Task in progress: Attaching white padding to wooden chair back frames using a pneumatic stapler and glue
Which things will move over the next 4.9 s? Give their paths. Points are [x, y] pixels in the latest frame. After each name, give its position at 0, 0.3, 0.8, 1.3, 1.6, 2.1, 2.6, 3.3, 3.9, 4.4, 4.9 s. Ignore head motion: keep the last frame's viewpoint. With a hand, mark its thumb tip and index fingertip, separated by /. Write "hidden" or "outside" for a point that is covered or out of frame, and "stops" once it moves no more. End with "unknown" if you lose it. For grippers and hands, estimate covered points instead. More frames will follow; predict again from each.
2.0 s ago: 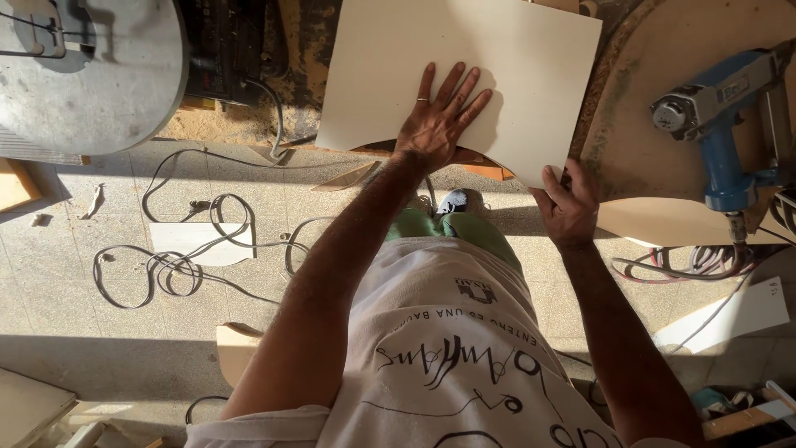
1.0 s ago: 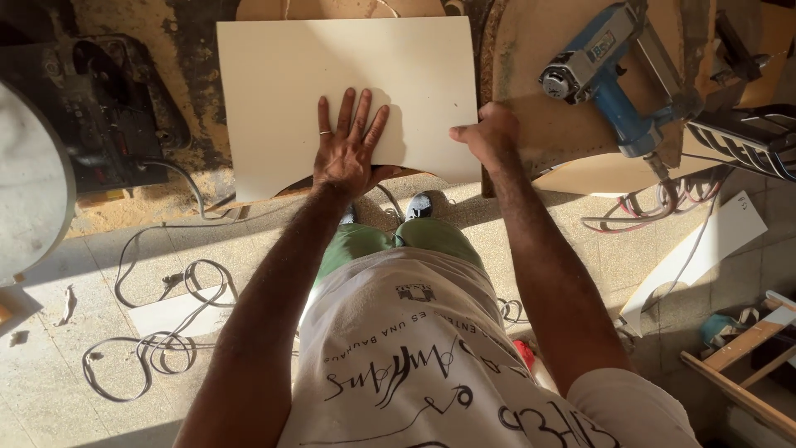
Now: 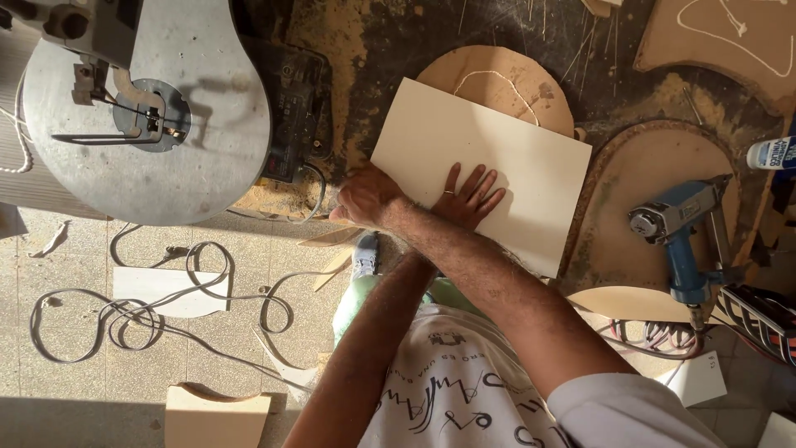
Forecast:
blue pneumatic stapler: [683, 236] [683, 236] [683, 236] [683, 236] [683, 236] [683, 236] [683, 236] [689, 220] [614, 162] [614, 181] [617, 196]
white rectangular panel with curved cutout: [475, 172] [473, 177] [463, 174] [454, 173] [453, 171] [454, 168] [464, 172] [456, 164] stops
left hand: [495, 223]/[505, 189] [490, 248]/[506, 192] [486, 241]/[500, 189] [493, 247]/[505, 190] [497, 249]/[508, 191] [500, 250]/[508, 192] [493, 247]/[508, 190] [491, 243]/[506, 186] stops
right hand: [330, 216]/[349, 206] [324, 216]/[346, 208] [527, 199]/[564, 180] [538, 224]/[551, 219] [537, 225]/[547, 221] [536, 222]/[545, 223] [541, 221]/[552, 219] [664, 249]/[721, 213] [597, 164]/[606, 180] [594, 183]/[606, 199] [596, 199]/[607, 213]

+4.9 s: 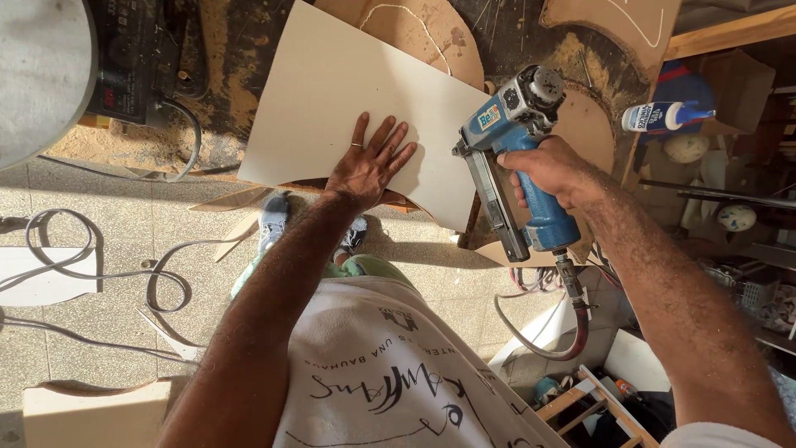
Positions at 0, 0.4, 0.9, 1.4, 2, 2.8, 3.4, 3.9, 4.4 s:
blue pneumatic stapler: [520, 156] [514, 147] [391, 50] [360, 29] [362, 31] [304, 154] [401, 142] [511, 232] [517, 224]
left hand: [402, 201]/[416, 144] [402, 203]/[414, 144] [401, 197]/[414, 147] [398, 189]/[414, 145] [396, 171]/[409, 142] [396, 204]/[393, 137] [400, 211]/[396, 141] [406, 208]/[416, 145] [402, 202]/[415, 142]
right hand: [501, 158]/[511, 172] [493, 150]/[502, 165] [365, 55]/[383, 68] [331, 26]/[343, 31] [328, 29]/[345, 35] [286, 170]/[309, 180] [375, 156]/[397, 184] [490, 234]/[502, 251] [501, 226]/[512, 243]

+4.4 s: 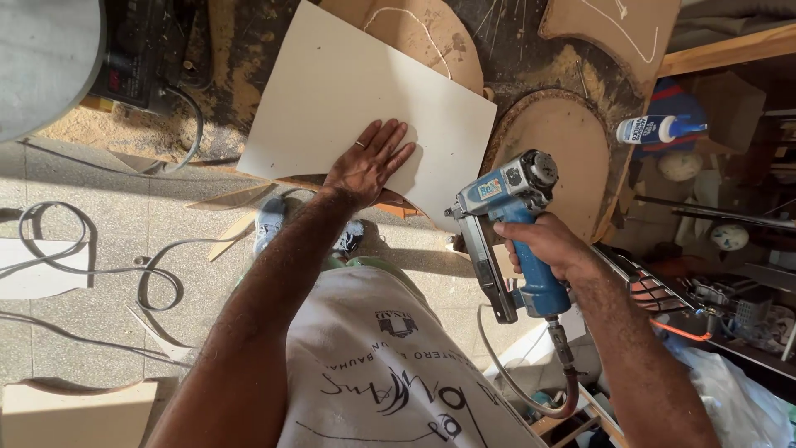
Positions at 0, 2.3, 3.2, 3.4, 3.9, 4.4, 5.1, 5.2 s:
blue pneumatic stapler: [512, 227] [560, 186] [565, 191] [603, 166] [569, 90] [551, 77] stops
left hand: [400, 204]/[415, 145] outside [479, 114]/[470, 132] [479, 110]/[472, 128] [475, 98]/[472, 122] [472, 91]/[471, 117] stops
right hand: [497, 229]/[507, 246] [501, 238]/[503, 230] [544, 222]/[565, 192] [577, 179]/[578, 203] [557, 89]/[563, 133] [536, 71]/[543, 108] [532, 72]/[540, 114] [531, 73]/[539, 113]

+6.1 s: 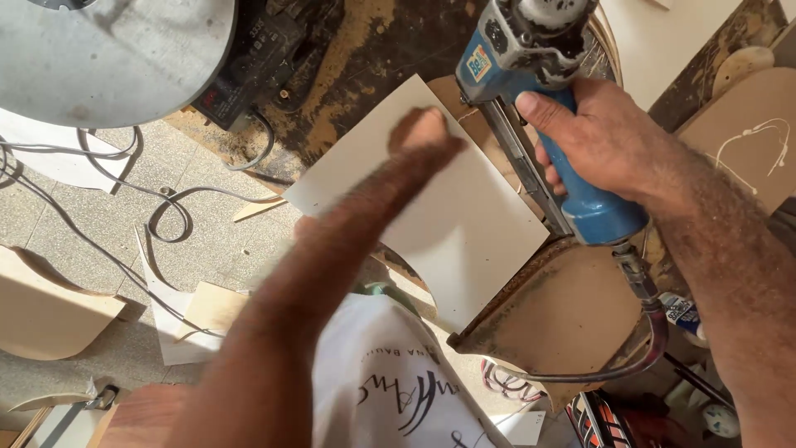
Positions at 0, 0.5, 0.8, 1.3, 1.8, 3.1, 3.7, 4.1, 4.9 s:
blue pneumatic stapler: [541, 106] [496, 80] [477, 75] [469, 76] [585, 266] [649, 298] stops
semicircular panel, white with tan back: hidden hidden hidden hidden hidden [531, 119] [514, 122] stops
left hand: [468, 145]/[450, 150] [430, 79]/[397, 79] [400, 94]/[396, 88] [407, 87]/[398, 84] [422, 74]/[400, 85] [429, 50]/[429, 51] [440, 67]/[431, 57] [433, 66]/[431, 59] [489, 168]/[522, 124]
right hand: [519, 100]/[527, 119] [480, 74]/[489, 101] [460, 70]/[476, 96] [454, 69]/[475, 100] [567, 277]/[598, 267] [560, 208]/[578, 188] [540, 214]/[554, 210] [539, 221]/[547, 219] [542, 223]/[549, 220]

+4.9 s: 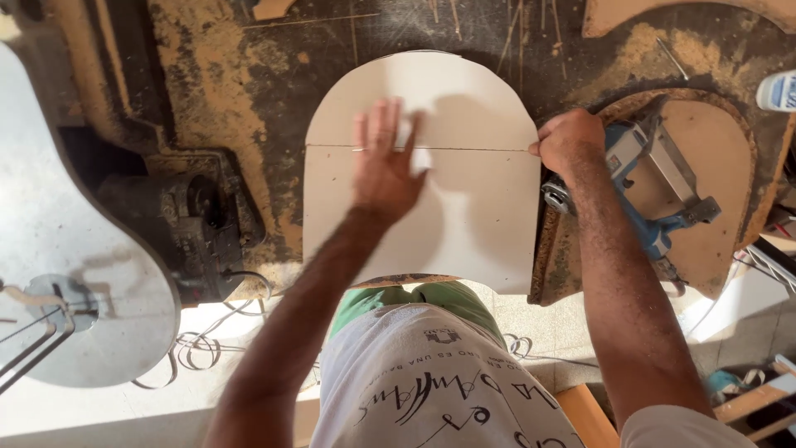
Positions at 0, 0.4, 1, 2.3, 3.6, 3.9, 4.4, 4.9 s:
semicircular panel, white with tan back: [420, 105] [421, 102] [421, 100] [422, 85] [421, 103] stops
left hand: [419, 166]/[411, 113] [472, 194]/[458, 128] [473, 192]/[457, 128] [315, 112]/[303, 114] [310, 141]/[315, 133] [304, 146]/[317, 140] [313, 140]/[321, 136] [433, 139]/[433, 32]
right hand: [528, 147]/[537, 136] [567, 154]/[575, 126] [587, 179]/[606, 139] [523, 107]/[526, 73] [514, 139]/[546, 141] [512, 143]/[542, 146] [513, 140]/[548, 136] [509, 139]/[551, 136]

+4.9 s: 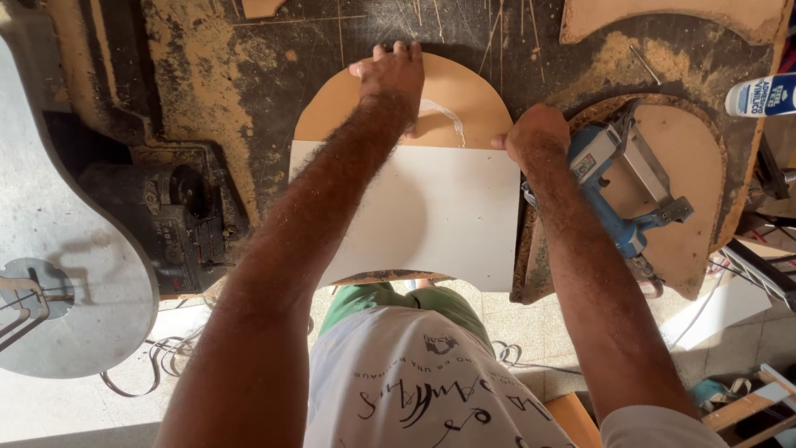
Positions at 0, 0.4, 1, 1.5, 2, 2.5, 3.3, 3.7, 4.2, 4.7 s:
blue pneumatic stapler: [603, 184] [594, 176] [477, 119] [441, 112] [428, 105] [427, 100] [316, 123] [287, 114] [322, 83] [419, 79]
semicircular panel, white with tan back: [408, 102] [404, 104] [391, 107] stops
left hand: [412, 137]/[412, 35] [403, 126]/[409, 42] [405, 102]/[405, 52] [409, 58]/[409, 54] [411, 73]/[410, 50] [416, 82]/[411, 52] [333, 115]/[338, 75] [343, 112]/[348, 73] [349, 109]/[352, 66] [343, 118]/[335, 64]
right hand: [486, 140]/[527, 138] [575, 225]/[617, 166] [518, 122]/[528, 153] [478, 97]/[496, 134] [465, 85]/[486, 115] [466, 77]/[483, 106] [377, 95]/[407, 129] [351, 82]/[385, 110] [378, 56]/[411, 80] [463, 46]/[482, 82]

